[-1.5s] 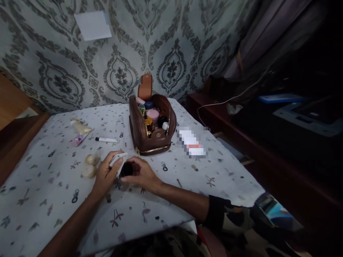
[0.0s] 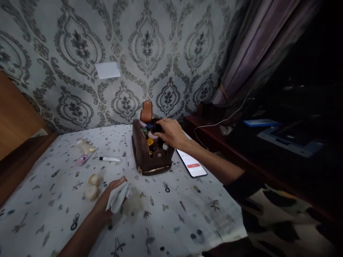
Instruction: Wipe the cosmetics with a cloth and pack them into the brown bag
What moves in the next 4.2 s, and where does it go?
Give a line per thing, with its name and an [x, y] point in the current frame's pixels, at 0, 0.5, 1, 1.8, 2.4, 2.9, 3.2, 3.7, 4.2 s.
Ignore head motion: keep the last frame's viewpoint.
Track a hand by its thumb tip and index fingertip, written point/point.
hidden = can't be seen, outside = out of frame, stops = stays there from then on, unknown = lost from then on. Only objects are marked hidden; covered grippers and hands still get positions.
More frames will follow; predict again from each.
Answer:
white cloth: [118, 196] [119, 196] [119, 196] [97, 174] [120, 182] [116, 189] [115, 186] [120, 182] [122, 185]
small jar with yellow lid: [95, 179] [95, 179] [95, 179] hidden hidden [125, 190] [124, 191] [129, 179] [131, 179]
right hand: [156, 133]/[157, 126] [149, 132]/[152, 128] [150, 130]/[152, 132] [121, 192]/[130, 200] [130, 181]/[123, 186] [124, 201]/[125, 193] [125, 205]/[125, 188] [129, 186]/[132, 178] [130, 182]/[131, 178]

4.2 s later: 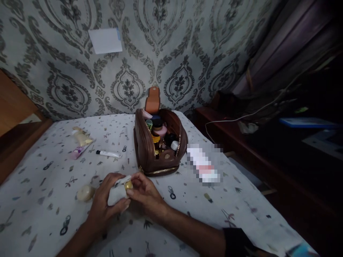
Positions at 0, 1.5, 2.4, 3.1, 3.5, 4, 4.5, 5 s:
white cloth: [118, 193] [112, 193] [114, 189] [114, 189] [114, 191] [109, 192] [112, 191] [84, 181]
small jar with yellow lid: [129, 186] [123, 190] [123, 186] [125, 186] [127, 185] [155, 152] [156, 131] [155, 132]
small jar with yellow lid: [85, 193] [85, 193] [85, 193] [85, 193] [85, 193] [85, 193] [85, 193] [95, 191]
left hand: [128, 194]/[126, 181] [118, 184]/[123, 180] [124, 189]/[122, 181] [123, 190]/[121, 181] [122, 191]/[122, 181] [114, 181]/[115, 191] [118, 182]/[119, 188] [88, 172]/[92, 180]
right hand: [128, 193]/[129, 184] [125, 192]/[126, 184] [127, 189]/[125, 181] [126, 191]/[125, 180] [126, 190]/[125, 183] [149, 167]/[151, 151] [156, 135]/[156, 127] [156, 136]/[157, 135]

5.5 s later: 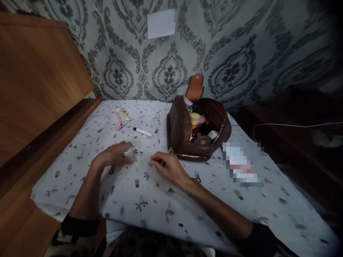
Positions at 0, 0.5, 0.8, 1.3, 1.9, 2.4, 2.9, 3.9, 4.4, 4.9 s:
white cloth: [129, 152] [146, 153] [153, 154] [156, 158] [148, 155] [155, 158] [154, 158] [155, 159] [152, 159] [147, 164]
small jar with yellow lid: [145, 155] [155, 156] [159, 161] [166, 158] [159, 162] [165, 158] [164, 159] [166, 157] [163, 159] [159, 164]
left hand: [129, 160]/[132, 150] [156, 158]/[156, 149] [162, 152]/[156, 155] [163, 155]/[164, 149] [157, 147]/[149, 156] [165, 160]/[162, 155] [160, 156]/[162, 150] [162, 156]/[162, 152] [157, 147]/[157, 152] [155, 151]/[153, 151]
right hand: [153, 161]/[151, 163] [159, 157]/[154, 155] [162, 161]/[160, 157] [161, 162]/[163, 152] [154, 168]/[158, 157] [158, 165]/[163, 148] [159, 164]/[160, 153] [161, 163]/[164, 153] [160, 166]/[160, 152] [154, 172]/[157, 154]

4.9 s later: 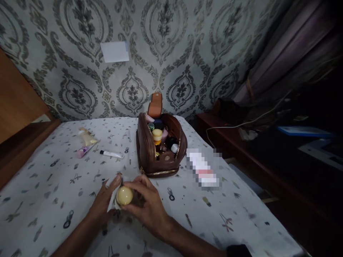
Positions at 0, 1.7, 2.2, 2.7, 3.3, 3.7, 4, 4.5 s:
white cloth: [113, 197] hidden hidden hidden [128, 200] stops
small jar with yellow lid: [124, 196] hidden hidden [168, 158] [162, 142] [160, 149] stops

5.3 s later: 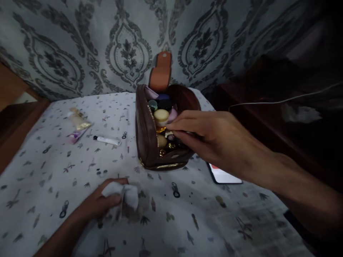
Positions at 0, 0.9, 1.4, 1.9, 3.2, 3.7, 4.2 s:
white cloth: [122, 195] [108, 156] [124, 189] [116, 194] [95, 187] [93, 194] [90, 190]
slim white tube with black cap: [107, 140] hidden hidden [127, 184] [108, 173] [114, 171] [125, 192]
left hand: [121, 193]/[125, 191] [116, 153]/[113, 151] [125, 184]/[126, 184] [126, 198]/[124, 188] [85, 170]/[102, 171] [103, 194]/[107, 186] [98, 184]/[104, 171]
right hand: [173, 133]/[167, 141] [125, 187]/[123, 176] [126, 187]/[127, 185] [125, 191]/[126, 195] [111, 198]/[121, 206] [113, 189]/[119, 179] [125, 216]/[127, 211]

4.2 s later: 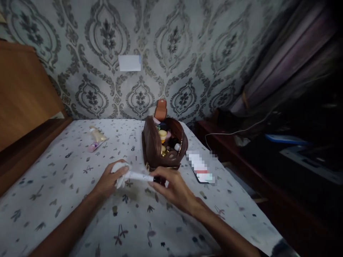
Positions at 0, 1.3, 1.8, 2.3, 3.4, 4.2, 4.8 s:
white cloth: [120, 173] [121, 170] [97, 135] [105, 145] hidden [110, 174] [121, 182]
slim white tube with black cap: [142, 177] [171, 132] stops
gold tube with white cap: [98, 135] [98, 135] [102, 141] [107, 150] [118, 156] stops
pink tube: [95, 146] [95, 146] [96, 151] [97, 157] [99, 169] stops
beige concealer stick with metallic cap: hidden hidden hidden [95, 129] hidden [124, 179] [132, 173]
left hand: [130, 166]/[127, 165] [129, 161]/[125, 164] [101, 135]/[102, 135] [108, 146]/[109, 144] unknown
right hand: [149, 181]/[149, 180] [177, 126]/[175, 128] [157, 164]/[153, 165] [137, 182]/[132, 185] [135, 178]/[133, 170] [129, 187]/[131, 187] [136, 179]/[134, 183]

